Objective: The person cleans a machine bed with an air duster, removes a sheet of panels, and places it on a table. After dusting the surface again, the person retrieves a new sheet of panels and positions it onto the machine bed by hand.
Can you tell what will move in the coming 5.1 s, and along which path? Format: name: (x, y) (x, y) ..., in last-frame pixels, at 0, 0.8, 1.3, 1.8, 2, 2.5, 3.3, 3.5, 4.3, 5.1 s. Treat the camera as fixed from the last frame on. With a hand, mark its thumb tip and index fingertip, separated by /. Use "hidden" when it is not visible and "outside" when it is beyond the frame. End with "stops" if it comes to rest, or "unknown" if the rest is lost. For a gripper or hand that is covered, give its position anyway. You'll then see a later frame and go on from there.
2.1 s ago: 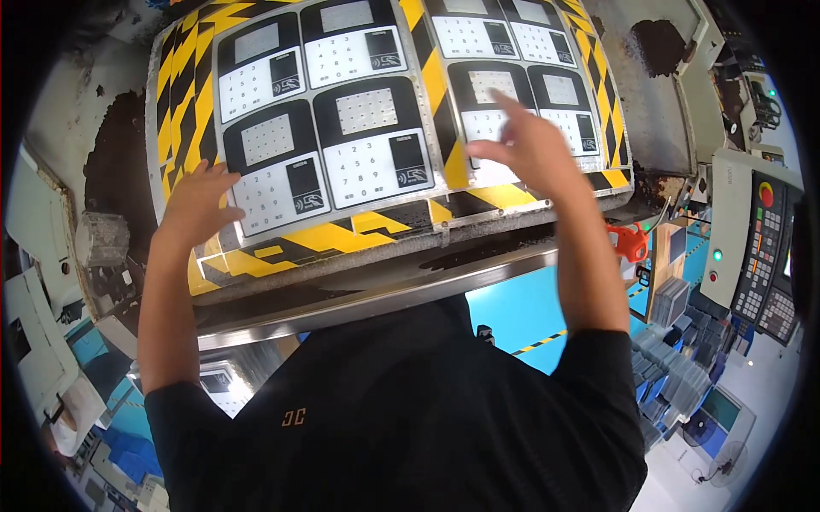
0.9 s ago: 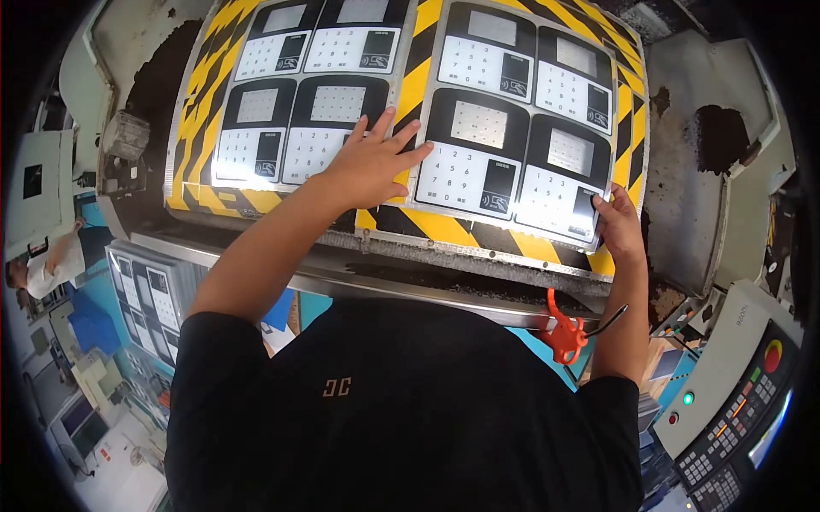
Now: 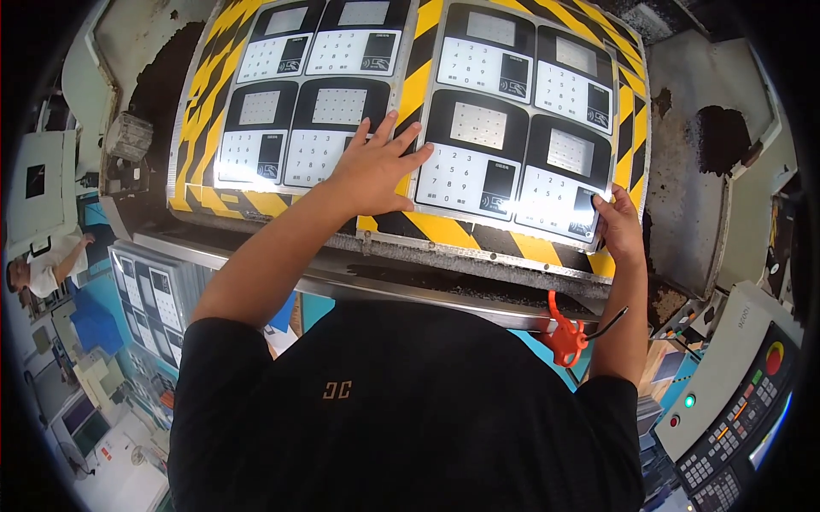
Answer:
orange air duster gun: (566, 337) (566, 337) (566, 337) (566, 337) (566, 337) (566, 337) (566, 337) (566, 337) (528, 206) (525, 369)
right hand: (597, 199)/(599, 187) (598, 199)/(600, 189) (582, 205)/(610, 175) (579, 206)/(607, 175) (580, 206)/(607, 175) (582, 207)/(610, 174) (690, 267)/(713, 275) (685, 292)/(707, 302) (519, 214)/(542, 202) (566, 327)/(583, 307)

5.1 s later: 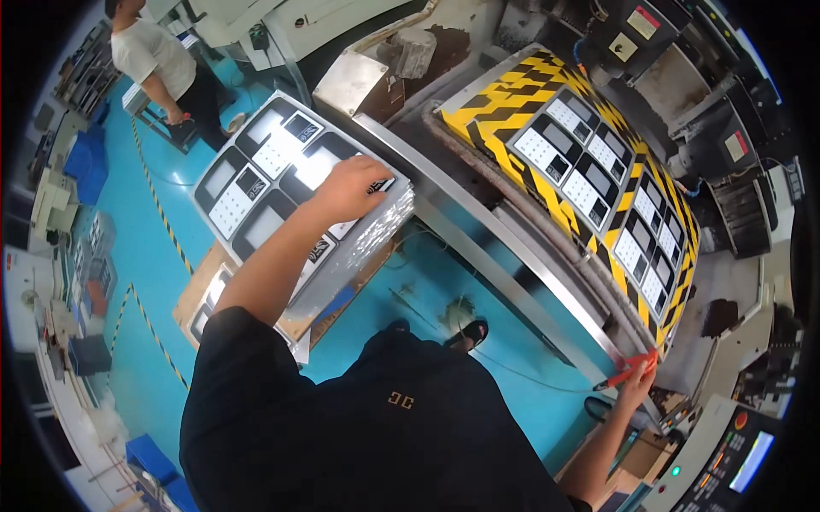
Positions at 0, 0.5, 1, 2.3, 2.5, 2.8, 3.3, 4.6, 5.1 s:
orange air duster gun: (637, 367) (587, 411) stops
left hand: (380, 188)/(386, 173) (373, 220)/(379, 204) (349, 238)/(351, 225) (366, 389)/(374, 376) (356, 421)/(357, 406) (318, 429)/(314, 421) (317, 446)/(316, 441) (273, 432)/(273, 428) (270, 434)/(271, 430)
right hand: (643, 363)/(647, 358) (455, 452)/(463, 454) (451, 441)/(456, 440) (441, 456)/(446, 452) (440, 474)/(442, 472) (431, 475)/(434, 475) (423, 469)/(426, 471) (350, 497)/(353, 499) (355, 491)/(365, 489)

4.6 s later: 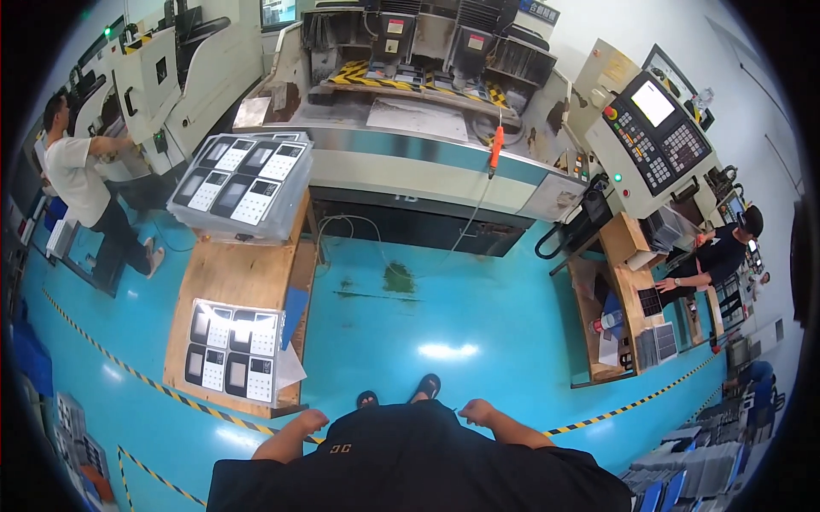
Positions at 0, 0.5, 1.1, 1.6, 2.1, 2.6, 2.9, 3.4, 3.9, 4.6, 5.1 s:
left hand: (330, 422)/(327, 423) (328, 423)/(327, 424) (316, 433)/(317, 428) (322, 428)/(324, 425) (322, 424)/(321, 427) (321, 426)/(320, 426) (322, 427)/(322, 426) (319, 407)/(323, 418) (308, 403)/(326, 416) (221, 385)/(282, 376) (183, 427)/(231, 353)
right hand: (459, 412)/(465, 417) (455, 397)/(462, 395) (455, 411)/(461, 414) (448, 407)/(453, 409) (448, 405)/(454, 407) (449, 407)/(454, 408) (448, 406)/(454, 408) (449, 398)/(455, 405) (466, 379)/(454, 393) (557, 377)/(502, 378) (590, 393)/(554, 349)

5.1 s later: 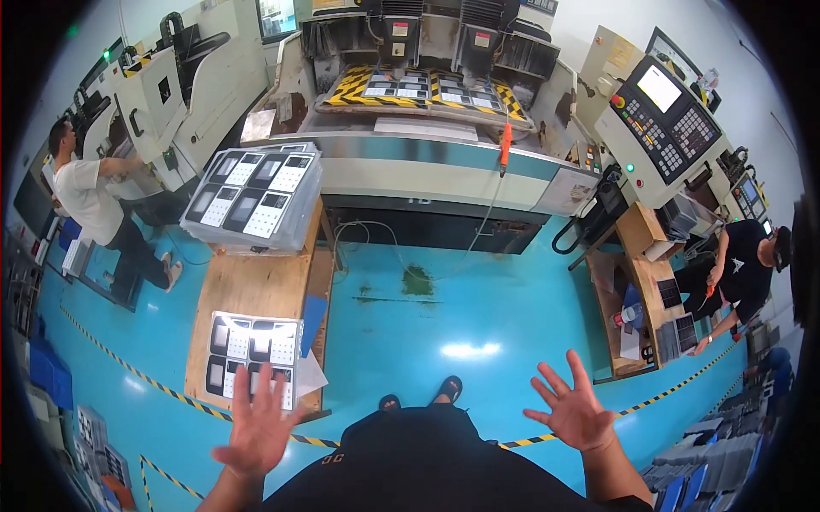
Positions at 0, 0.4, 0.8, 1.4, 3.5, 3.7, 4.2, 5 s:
left hand: (200, 439)/(247, 366) (304, 471)/(224, 399) (312, 453)/(232, 394) (312, 391)/(263, 347) (456, 444)/(450, 437) (439, 456)/(429, 449) (400, 500)/(395, 497) outside
right hand: (607, 395)/(571, 351) (524, 449)/(603, 362) (508, 432)/(593, 384) (502, 379)/(571, 353) (545, 459)/(544, 460) (554, 451)/(555, 456) (524, 460)/(525, 457) (504, 488)/(508, 484)

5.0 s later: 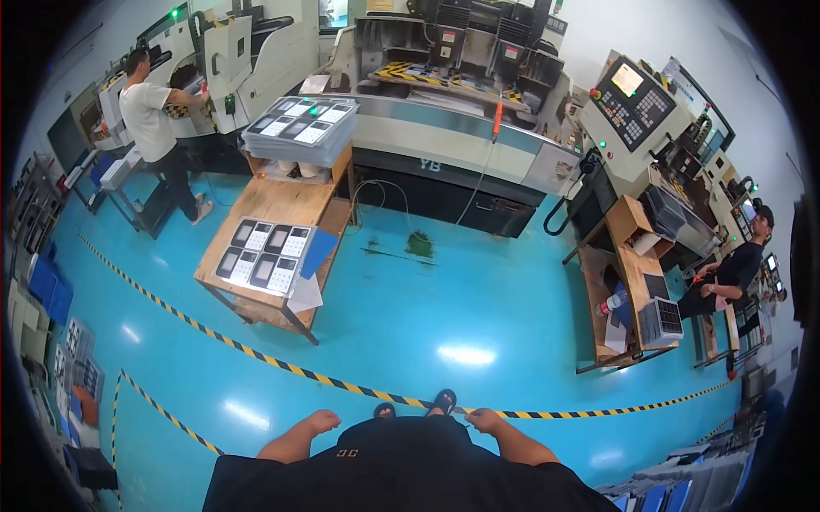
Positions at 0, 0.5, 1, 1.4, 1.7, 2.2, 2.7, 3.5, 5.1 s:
left hand: (343, 419)/(341, 424) (340, 424)/(337, 428) (338, 424)/(335, 428) (340, 419)/(338, 422) (327, 424)/(327, 429) (325, 407)/(323, 408) (369, 413)/(365, 414) (497, 431)/(491, 432) (598, 378)/(590, 376)
right hand: (468, 415)/(473, 416) (466, 428)/(472, 435) (467, 441)/(470, 448) (470, 452)/(471, 457) (518, 415)/(508, 420) (484, 470)/(465, 474) (503, 490)/(490, 497) (566, 497)/(561, 500) (603, 477)/(600, 477)

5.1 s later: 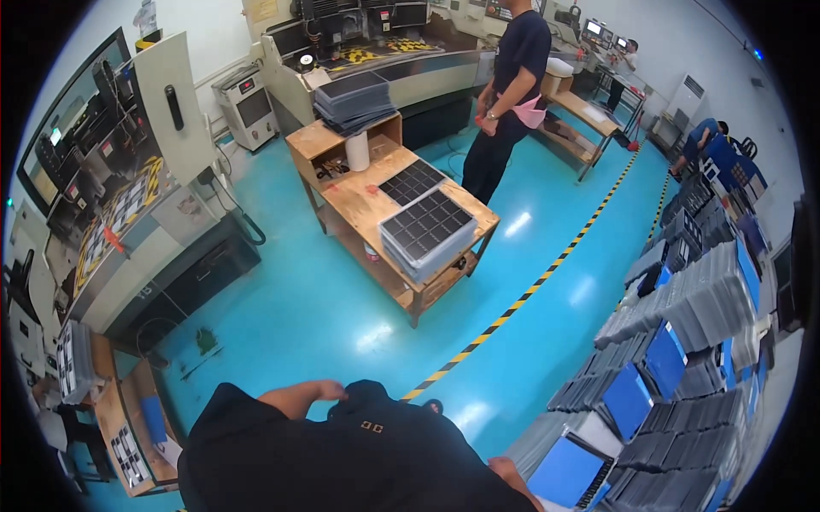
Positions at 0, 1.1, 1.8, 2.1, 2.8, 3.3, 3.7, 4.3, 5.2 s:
left hand: (348, 398)/(347, 393) (500, 275)/(489, 280) (552, 236)/(543, 243) (549, 212)/(539, 216) (608, 173)/(602, 177) (599, 165)/(592, 169) (603, 139)/(600, 142) (628, 145)/(624, 149) (644, 196)/(642, 203)
right hand: (488, 461)/(486, 459) (563, 325)/(561, 331) (619, 254)/(616, 261) (625, 243)/(624, 250) (652, 220)/(651, 223) (643, 181)/(643, 185) (638, 162)/(634, 166) (639, 156)/(638, 159) (625, 163)/(622, 165)

